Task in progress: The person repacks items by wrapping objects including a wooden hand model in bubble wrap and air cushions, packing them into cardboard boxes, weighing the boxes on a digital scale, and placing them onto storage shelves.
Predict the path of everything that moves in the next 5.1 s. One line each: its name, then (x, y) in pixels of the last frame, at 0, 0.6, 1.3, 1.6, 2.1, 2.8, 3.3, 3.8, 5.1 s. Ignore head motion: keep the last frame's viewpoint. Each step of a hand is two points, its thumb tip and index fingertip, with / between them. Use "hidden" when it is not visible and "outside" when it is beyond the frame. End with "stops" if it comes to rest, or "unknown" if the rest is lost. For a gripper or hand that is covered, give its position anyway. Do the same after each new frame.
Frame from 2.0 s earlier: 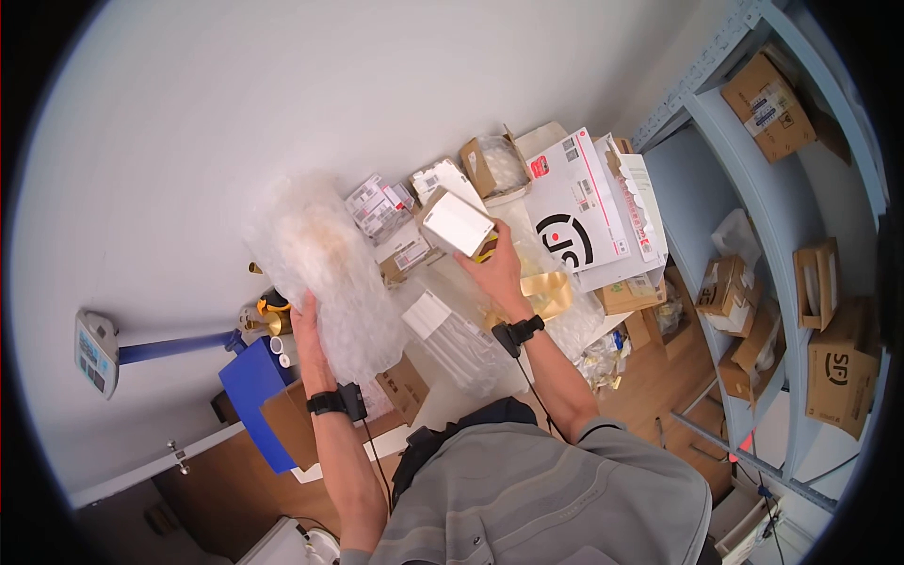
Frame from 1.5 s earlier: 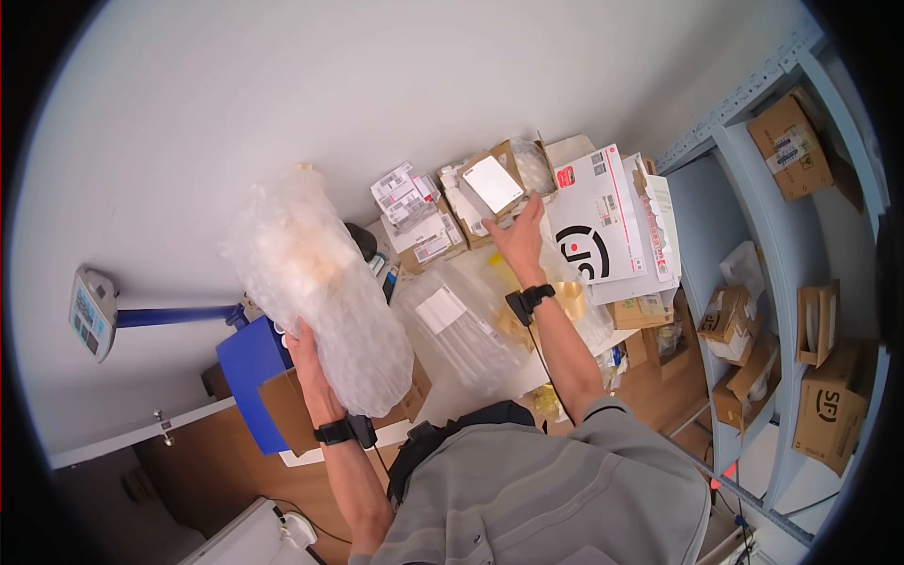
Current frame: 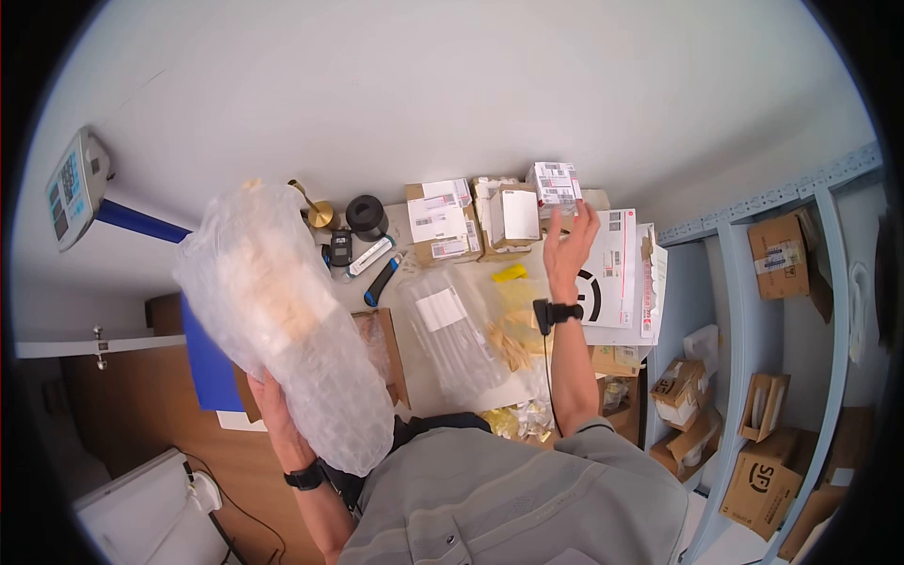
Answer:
bubble wrap bag: (290, 325) (242, 399) (241, 418) (235, 415) (225, 436) (314, 316) (330, 316) (295, 336) (300, 336)
small cardboard box with white label: (516, 215) (516, 215) (516, 215) (516, 215) (516, 215) (516, 215) (444, 207) (414, 215) (414, 215)
small red and white box: (555, 185) (592, 191) (592, 191) (592, 191) (592, 191) (592, 191) (592, 191) (595, 190) (475, 192)
cream gift box with ribbon bow: (277, 294) (222, 382) (218, 411) (210, 402) (200, 422) (306, 295) (314, 285) (277, 308) (299, 314)
left hand: (271, 365)/(261, 338) (230, 448)/(234, 421) (227, 475)/(234, 441) (225, 463)/(228, 429) (221, 477)/(220, 448) (284, 362)/(268, 332) (298, 350)/(288, 322) (273, 383)/(278, 356) (279, 374)/(266, 347)
right hand: (542, 216)/(571, 200) (452, 247)/(482, 220) (420, 250)/(469, 219) (421, 247)/(469, 218) (413, 259)/(457, 234) (525, 229)/(568, 211) (448, 235)/(476, 206) (591, 191)/(631, 177) (461, 210)/(497, 182)

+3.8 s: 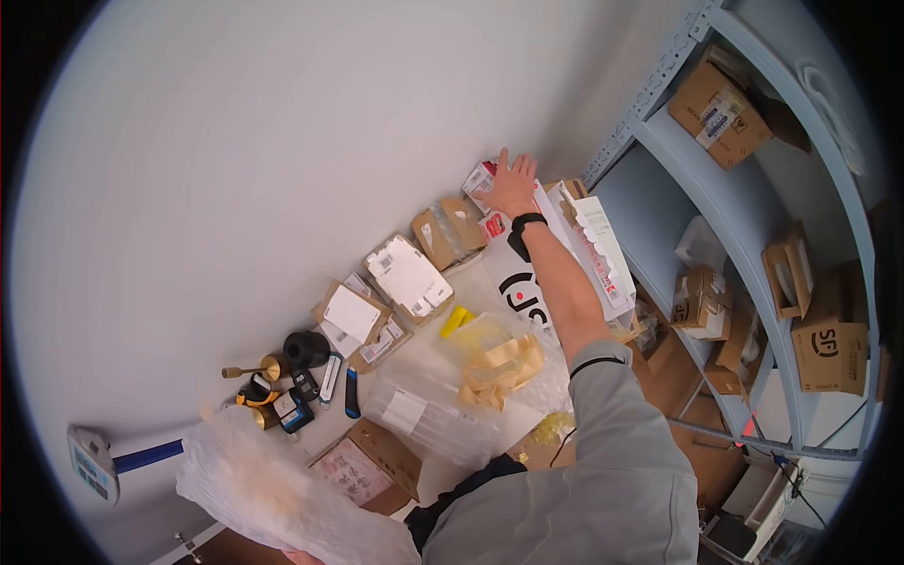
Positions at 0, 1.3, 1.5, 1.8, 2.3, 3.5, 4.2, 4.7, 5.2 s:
bubble wrap bag: (290, 497) (302, 490) (310, 500) (308, 504) (311, 494) (360, 402) (424, 389) (447, 397) (444, 392)
small red and white box: (487, 184) (364, 281) (360, 285) (351, 289) (353, 285) (343, 286) stops
cream gift box with ribbon bow: (264, 484) (290, 474) (289, 483) (286, 491) (279, 477) (349, 387) (396, 353) (395, 339) (403, 340)
left hand: (291, 540)/(289, 515) (295, 529)/(281, 510) (302, 537)/(289, 523) (304, 545)/(292, 529) (298, 536)/(284, 517) (347, 437)/(334, 419) (421, 415)/(402, 401) (452, 424)/(451, 408) (464, 448)/(459, 431)
right hand: (478, 193)/(508, 150) (354, 314)/(368, 268) (360, 320)/(362, 276) (360, 324)/(363, 274) (364, 322)/(370, 270) (393, 414)/(381, 371) (398, 298)/(418, 279) (414, 357)/(396, 322) (413, 344)/(415, 304)

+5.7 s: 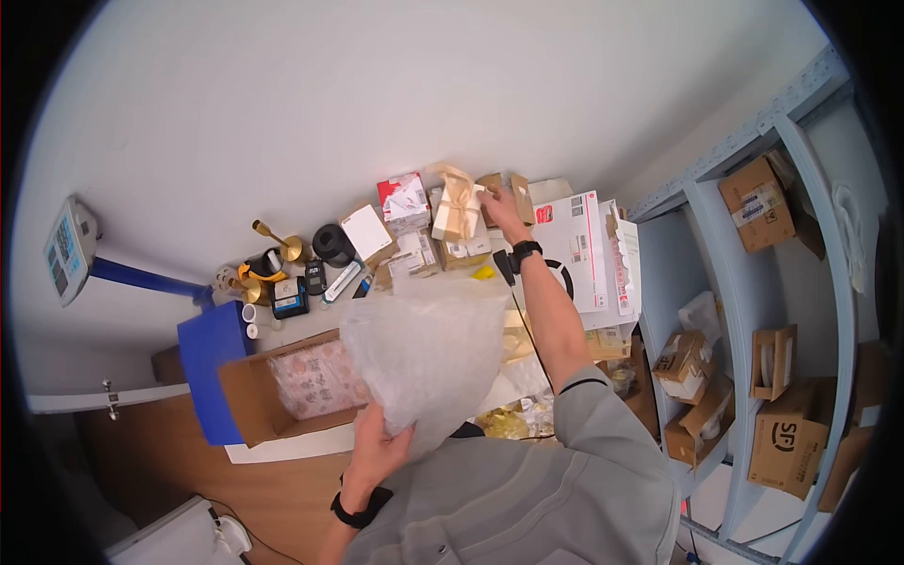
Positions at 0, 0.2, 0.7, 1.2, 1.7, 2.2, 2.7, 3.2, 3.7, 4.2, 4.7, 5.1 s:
bubble wrap bag: (421, 353) (389, 361) (413, 372) (371, 361) (422, 351) (639, 238) (525, 248) stops
clear air column bag: (406, 340) (406, 340) (406, 340) (406, 340) (406, 340) (406, 340) (406, 340) (406, 340) (419, 352) (431, 343) (452, 345) (446, 350)
gold satin ribbon: (517, 336) (517, 336) (517, 336) (517, 336) (517, 336) (517, 336) (517, 336) (494, 341) (502, 344) stops
left hand: (411, 423)/(403, 393) (384, 419)/(354, 392) (410, 398)/(401, 383) (352, 414)/(342, 389) (405, 395)/(389, 370) (399, 392)/(384, 375) (371, 424)/(367, 418) (432, 409)/(426, 395) (429, 364)/(402, 372) (438, 363)/(416, 358) (460, 374)/(428, 364) (291, 430)/(275, 420)
right hand: (485, 188)/(488, 185) (491, 194)/(494, 191) (445, 401)/(438, 382) (429, 347)/(433, 348) (475, 388)/(471, 378) (650, 299)/(650, 290) (558, 297)/(580, 285) (505, 335)/(528, 323) (495, 354)/(515, 335) (450, 364)/(458, 351) (469, 367)/(484, 354) (439, 379)/(448, 356)

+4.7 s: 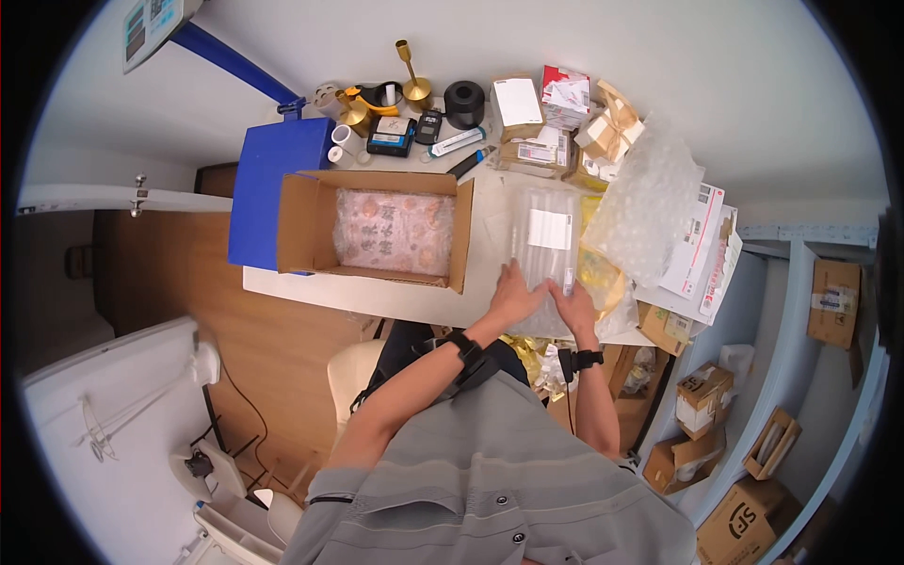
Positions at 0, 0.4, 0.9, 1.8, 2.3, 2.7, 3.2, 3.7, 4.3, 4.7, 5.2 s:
open cardboard box with pink package: (381, 230) (381, 230) (381, 238) (388, 268) (394, 267) (394, 267) (394, 267) (396, 261) (261, 209) (260, 197) (260, 197)
left hand: (541, 286)/(510, 261) (349, 266)/(333, 248) (330, 298)/(320, 291) (318, 317)/(309, 286) (308, 308)/(300, 286) (302, 314)/(293, 298) (298, 311)/(279, 296) (305, 274)/(303, 268) (177, 251)/(188, 252) (162, 259)/(183, 249) (297, 375)/(309, 381)
right hand: (549, 284)/(565, 280) (537, 277)/(554, 259) (468, 260)/(475, 261) (474, 292)/(511, 283) (540, 277)/(565, 272) (537, 265)/(546, 263) (537, 263)/(542, 260) (473, 297)/(476, 288) (308, 206)/(312, 209) (337, 248)/(341, 251) (387, 469)/(389, 475)

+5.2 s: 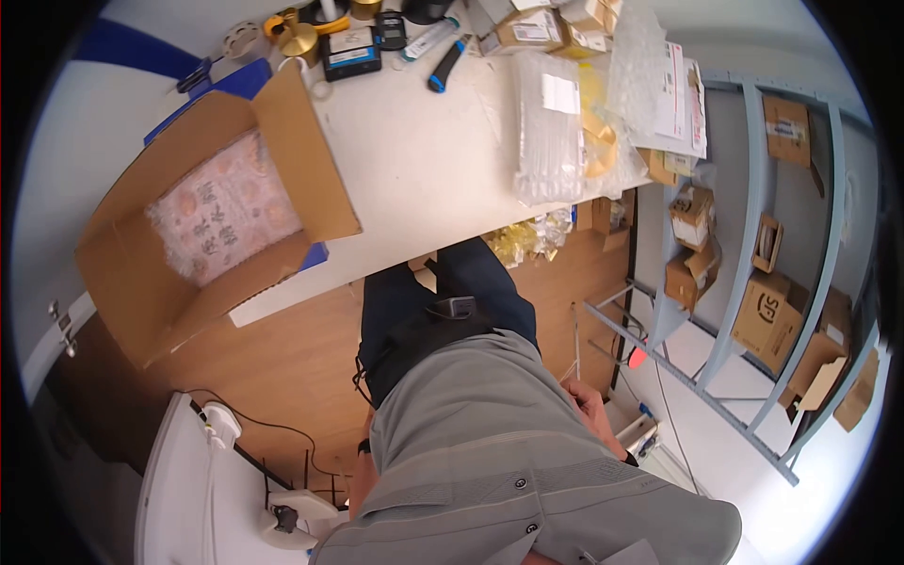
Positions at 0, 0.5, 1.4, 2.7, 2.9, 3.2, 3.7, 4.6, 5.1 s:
clear air column bag: (548, 127) (548, 127) (548, 127) (548, 127) (548, 127) (548, 127) (548, 127) (546, 137) (501, 165)
long bubble-wrapped item: hidden hidden hidden hidden hidden hidden hidden (544, 137) (500, 161)
left hand: (345, 372)/(356, 369) (276, 351)/(278, 347) (331, 305)/(331, 308) (346, 294)/(344, 288) (354, 304)/(355, 297) (345, 293)/(342, 287) (367, 306)/(361, 295) (402, 316)/(400, 305) (452, 253)/(435, 222)
right hand: (558, 394)/(555, 399) (533, 346)/(531, 352) (488, 283)/(499, 282) (494, 352)/(501, 354) (499, 339)/(505, 334) (482, 367)/(486, 357) (529, 314)/(537, 302) (549, 156)/(554, 141) (514, 198)/(534, 188)

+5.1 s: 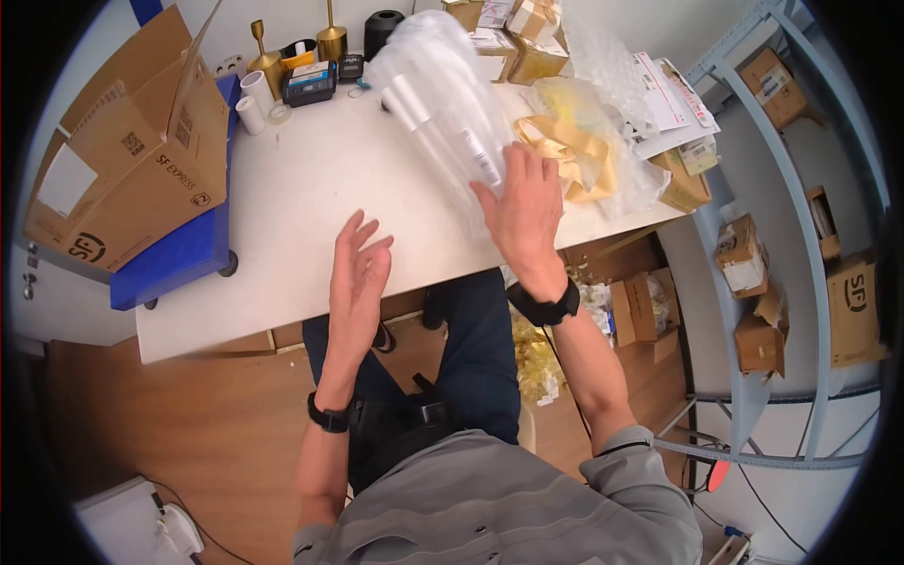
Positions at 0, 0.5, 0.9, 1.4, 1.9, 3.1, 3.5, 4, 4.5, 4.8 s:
clear air column bag: (445, 120) (382, 250) (403, 247) (411, 265) (386, 263) (406, 268) (351, 283) (297, 320) (276, 282) (410, 203)
long bubble-wrapped item: (445, 120) (386, 247) (411, 244) (426, 263) (399, 259) (498, 241) (573, 160) (366, 182) (367, 198) hidden
left hand: (377, 250)/(360, 215) (351, 308)/(267, 268) (377, 302)/(397, 201) (379, 331)/(390, 235) (384, 332)/(384, 228) (369, 339)/(355, 232) (314, 354)/(279, 259) (285, 400)/(225, 347) (287, 374)/(265, 330) (374, 228)/(388, 207)
right hand: (486, 187)/(507, 157) (441, 307)/(423, 277) (473, 298)/(482, 268) (502, 260)/(507, 225) (478, 271)/(463, 240) (563, 256)/(546, 209) (631, 215)/(619, 184) (432, 220)/(442, 184) (411, 224)/(439, 172) (460, 195)/(461, 170)

